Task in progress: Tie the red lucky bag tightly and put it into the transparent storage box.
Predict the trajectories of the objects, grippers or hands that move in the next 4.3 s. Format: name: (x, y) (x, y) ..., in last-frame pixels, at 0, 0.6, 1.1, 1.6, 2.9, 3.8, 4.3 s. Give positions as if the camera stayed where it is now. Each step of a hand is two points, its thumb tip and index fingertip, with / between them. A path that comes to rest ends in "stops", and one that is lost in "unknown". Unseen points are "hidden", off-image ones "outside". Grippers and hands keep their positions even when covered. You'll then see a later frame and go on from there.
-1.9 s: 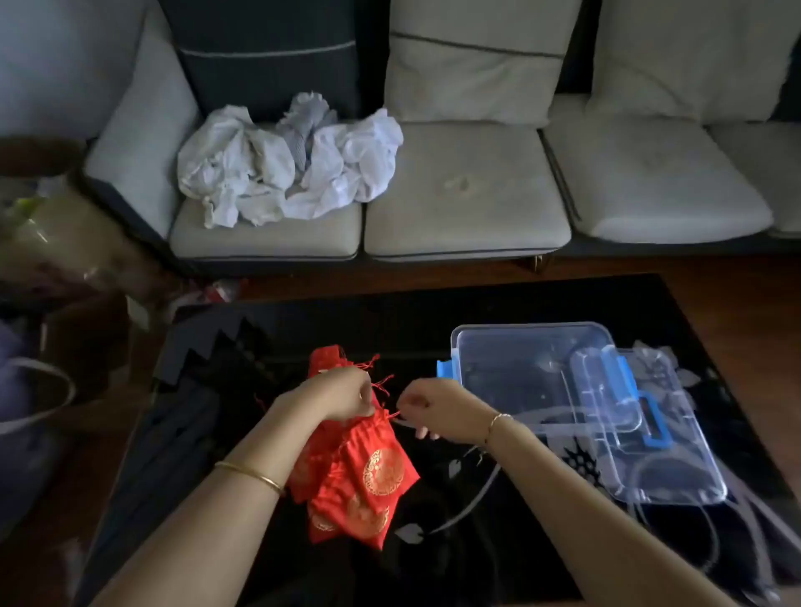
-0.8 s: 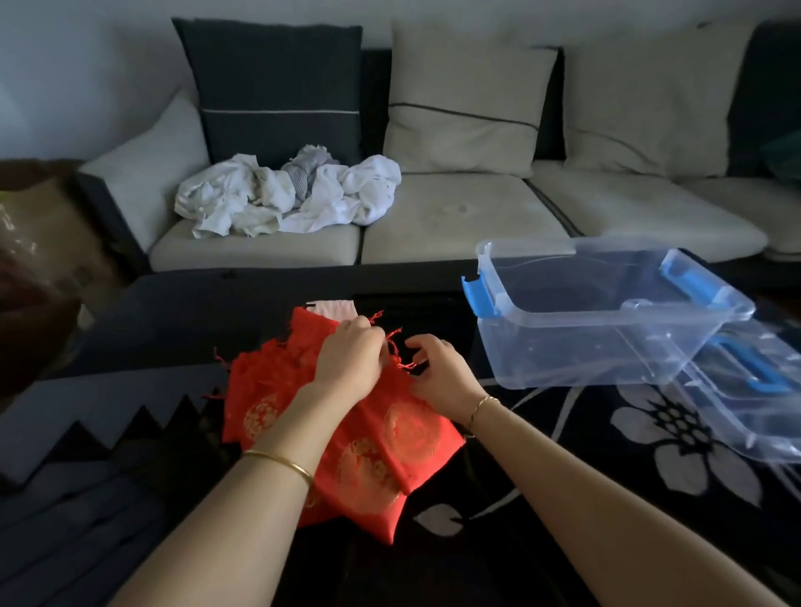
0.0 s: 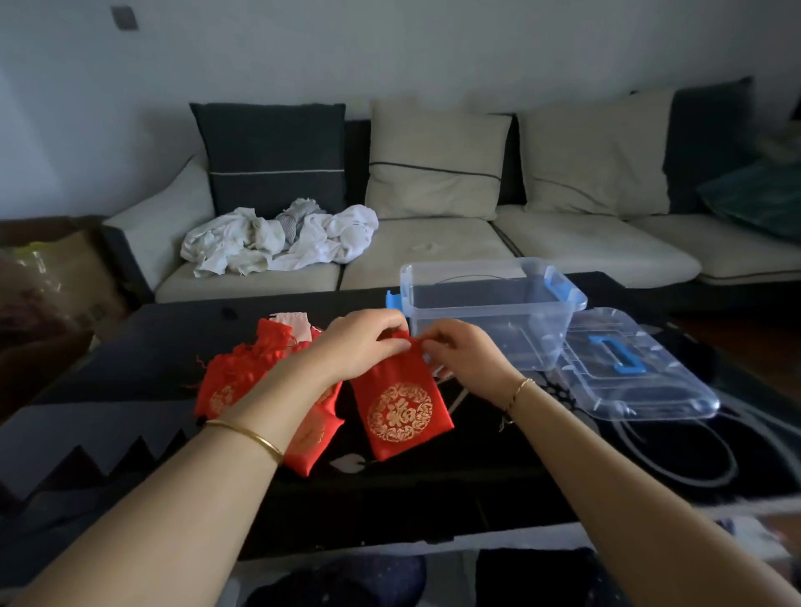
red lucky bag with gold emblem: (399, 398) (482, 381) (432, 386) (389, 380) (367, 382) (383, 389) (392, 402)
left hand: (413, 343)/(405, 345) (455, 364)/(449, 357) (390, 354)/(385, 367) (338, 339)/(330, 358) (367, 297)/(381, 303) (382, 319)/(388, 316) (391, 321)/(403, 303)
right hand: (423, 342)/(415, 345) (493, 327)/(486, 333) (470, 334)/(461, 340) (442, 335)/(442, 341) (427, 289)/(413, 309) (391, 331)/(395, 351) (392, 330)/(377, 333)

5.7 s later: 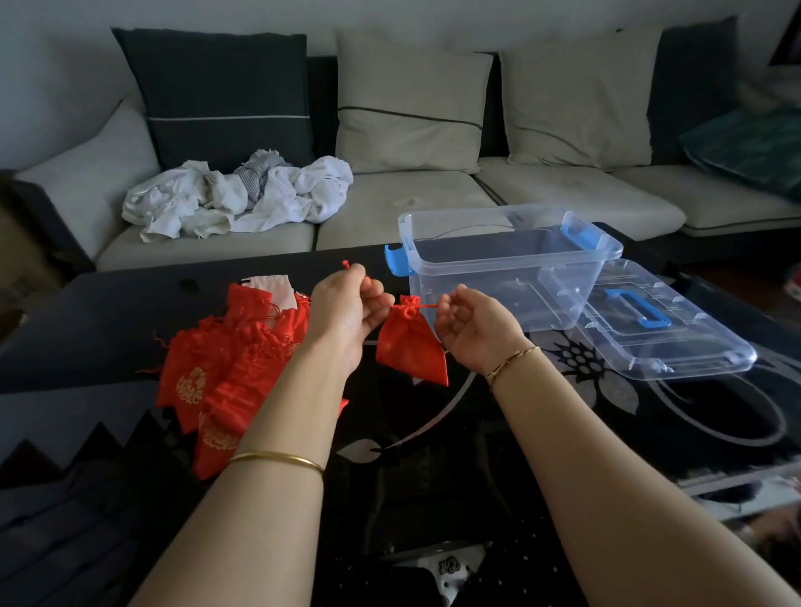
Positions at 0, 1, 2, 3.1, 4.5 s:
red lucky bag with gold emblem: (412, 343) (434, 356) (411, 372) (406, 351) (449, 288)
left hand: (362, 268)/(371, 283) (394, 291)/(397, 293) (417, 294)/(419, 288) (378, 280)/(380, 290) (377, 238)/(381, 230)
right hand: (452, 286)/(447, 294) (409, 307)/(411, 296) (418, 298)/(417, 308) (432, 293)/(422, 292) (459, 269)/(467, 280)

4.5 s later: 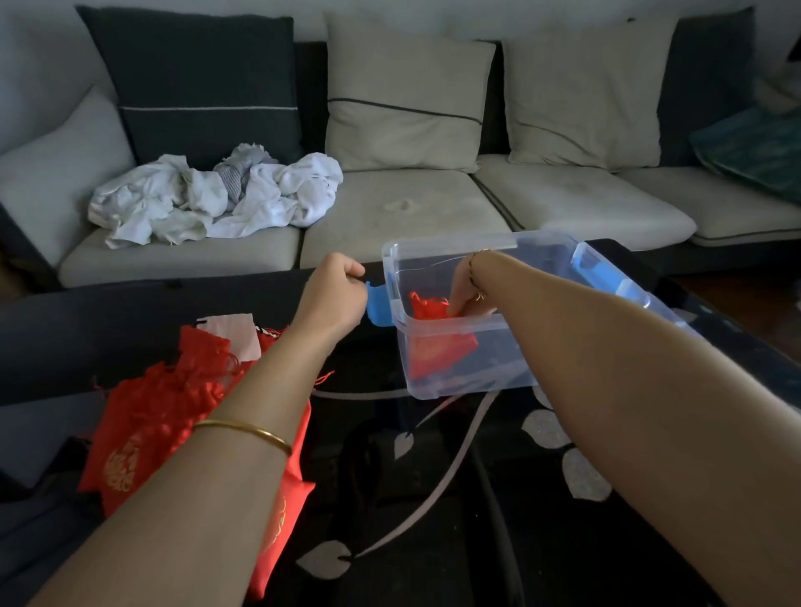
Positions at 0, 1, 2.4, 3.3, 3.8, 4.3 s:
red lucky bag with gold emblem: (439, 338) (422, 442) stops
red lucky bag with gold emblem: (283, 507) (238, 490) (374, 435) (378, 420) (361, 455) (375, 479)
left hand: (354, 278)/(360, 266) (165, 428)/(181, 405) (316, 398)/(325, 396) (263, 350)/(274, 391) (271, 303)/(294, 336) (388, 362)/(387, 377)
right hand: (452, 311)/(461, 323) (243, 466)/(254, 460) (442, 379)/(430, 386) (468, 354)/(474, 375) (461, 319)/(450, 344) (415, 299)/(392, 340)

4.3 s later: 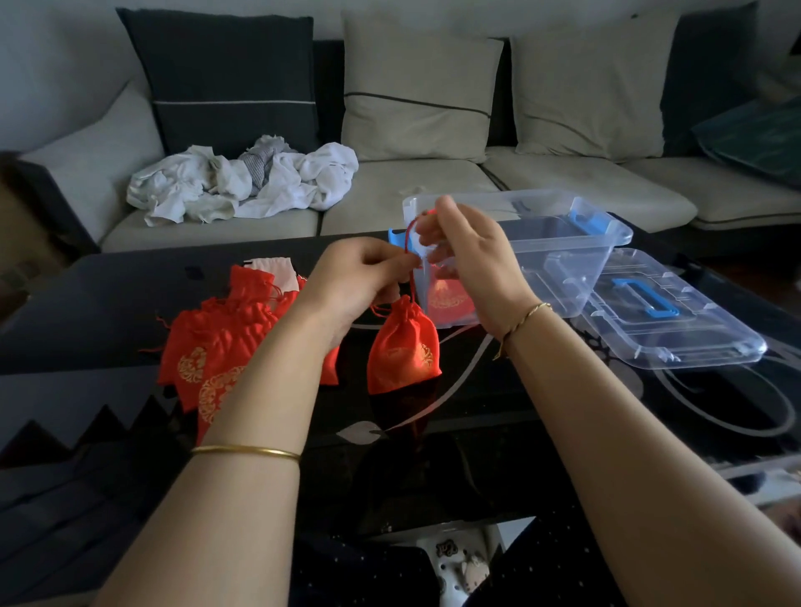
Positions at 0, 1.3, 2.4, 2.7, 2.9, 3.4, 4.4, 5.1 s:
red lucky bag with gold emblem: (404, 349) (388, 369) (405, 340) (408, 363) (409, 365) (403, 358) (407, 355) (414, 343)
left hand: (415, 259)/(415, 268) (401, 266)/(426, 237) (369, 253)/(378, 271) (427, 290)/(426, 299) (427, 287)/(424, 299) (403, 274)/(406, 280) (401, 279)/(410, 277) (387, 282)/(387, 291)
right hand: (438, 203)/(419, 237) (406, 279)/(396, 286) (456, 254)/(454, 274) (423, 229)/(420, 260) (428, 232)/(421, 268) (401, 300)/(412, 288) (414, 286)/(419, 290) (437, 292)/(434, 300)

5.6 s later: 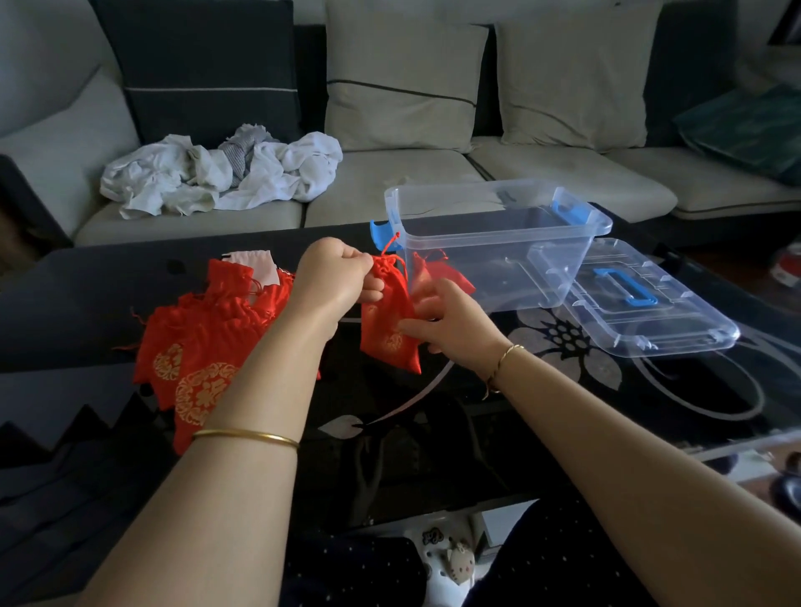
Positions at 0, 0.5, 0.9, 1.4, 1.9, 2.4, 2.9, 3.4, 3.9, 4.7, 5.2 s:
red lucky bag with gold emblem: (390, 319) (443, 173) (438, 265) (418, 292) stops
red lucky bag with gold emblem: (209, 380) (209, 380) (209, 380) (209, 380) (221, 383) (321, 336) (387, 318) (387, 315) (387, 316) (383, 339) (383, 350)
left hand: (360, 256)/(370, 265) (380, 197)/(393, 202) (389, 208)/(399, 214) (274, 279)/(287, 273) (200, 337)/(180, 323) (314, 295)/(320, 285) (369, 279)/(378, 266) (314, 271)/(328, 269) (321, 268)/(334, 293) (391, 247)/(401, 242) (408, 248)/(413, 253)
right hand: (394, 322)/(410, 299) (462, 175)/(464, 187) (442, 241)/(446, 244) (368, 255)/(359, 263) (246, 350)/(269, 349) (342, 299)/(346, 291) (435, 294)/(420, 284) (449, 277)/(439, 271) (456, 268)/(448, 281) (432, 205)/(419, 232) (409, 234)/(399, 265)

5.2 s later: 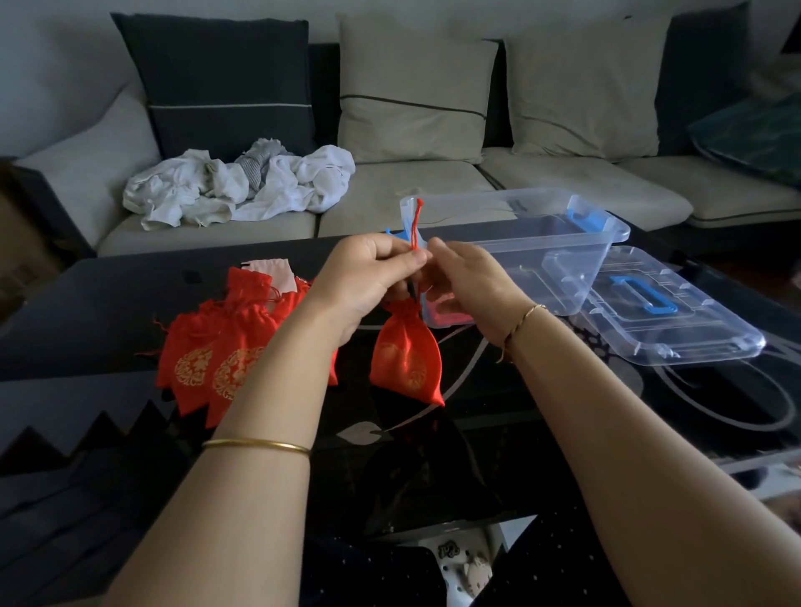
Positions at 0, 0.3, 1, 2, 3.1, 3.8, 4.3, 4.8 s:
red lucky bag with gold emblem: (407, 354) (413, 345) (395, 337) (411, 336) (411, 364) (405, 352) (413, 340) (423, 337)
left hand: (428, 255)/(433, 260) (427, 253)/(437, 255) (410, 272)/(420, 260) (398, 253)/(410, 255) (429, 283)/(427, 288) (397, 270)/(401, 272) (366, 260)/(371, 249) (420, 281)/(421, 272)
right hand: (428, 241)/(418, 272) (431, 234)/(414, 274) (427, 265)/(422, 291) (441, 241)/(435, 268) (435, 216)/(431, 247) (408, 292)/(409, 281) (416, 277)/(414, 286) (422, 280)/(424, 289)

